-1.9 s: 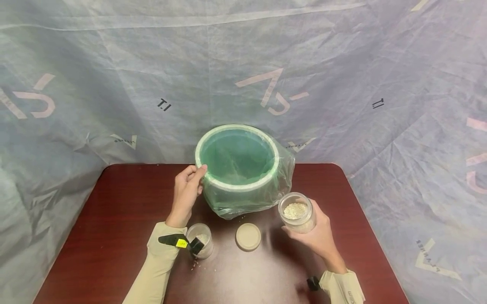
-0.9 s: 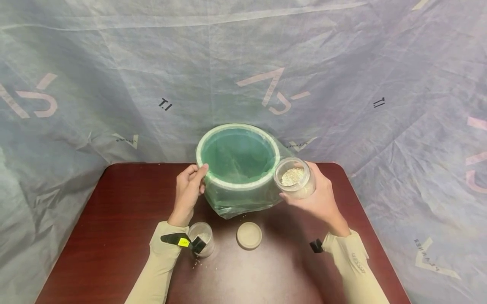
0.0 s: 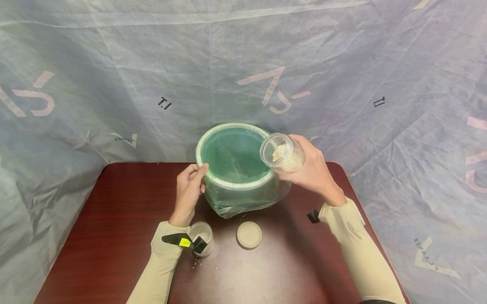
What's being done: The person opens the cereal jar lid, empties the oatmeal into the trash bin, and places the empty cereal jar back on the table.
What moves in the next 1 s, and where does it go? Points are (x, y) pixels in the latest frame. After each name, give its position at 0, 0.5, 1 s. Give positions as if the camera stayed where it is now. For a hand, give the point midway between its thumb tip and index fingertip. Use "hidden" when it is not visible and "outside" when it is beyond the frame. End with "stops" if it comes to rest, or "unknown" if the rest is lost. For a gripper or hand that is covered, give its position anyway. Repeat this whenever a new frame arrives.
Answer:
clear plastic oatmeal jar: (282, 154) (275, 144) (269, 138)
right hand: (282, 156) (277, 147) (271, 139)

